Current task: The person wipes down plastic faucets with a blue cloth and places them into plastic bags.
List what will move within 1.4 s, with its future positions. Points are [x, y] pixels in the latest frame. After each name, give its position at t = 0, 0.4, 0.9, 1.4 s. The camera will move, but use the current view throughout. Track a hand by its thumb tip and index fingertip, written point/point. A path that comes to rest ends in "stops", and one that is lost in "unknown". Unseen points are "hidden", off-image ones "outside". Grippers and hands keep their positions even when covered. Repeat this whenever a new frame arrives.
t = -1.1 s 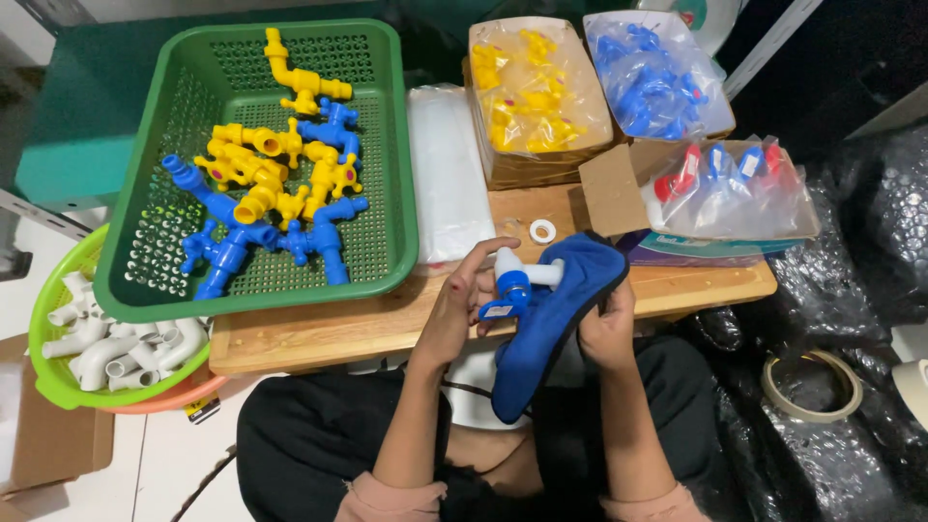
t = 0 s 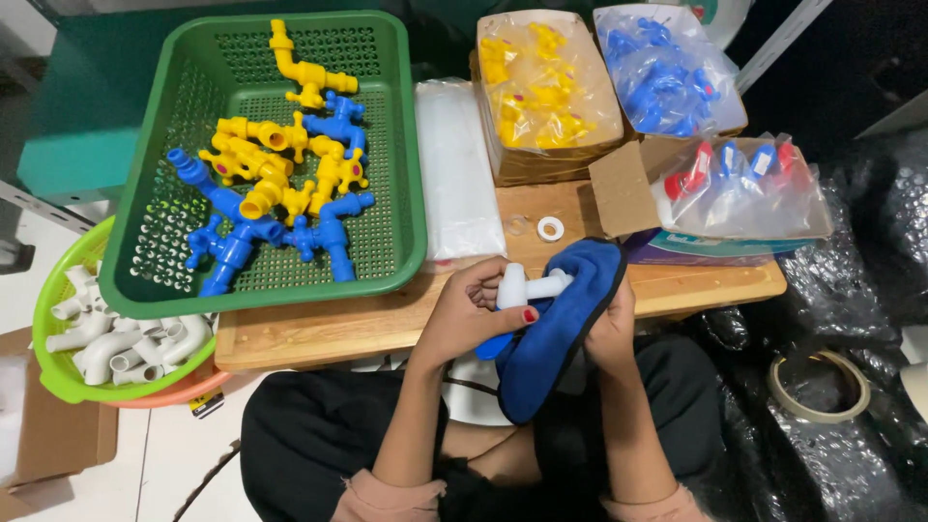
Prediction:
left hand: [536, 315]/[524, 287] [527, 289]/[524, 291] stops
right hand: [569, 275]/[568, 267] [553, 289]/[566, 263] [563, 274]/[558, 268] [565, 272]/[564, 270]

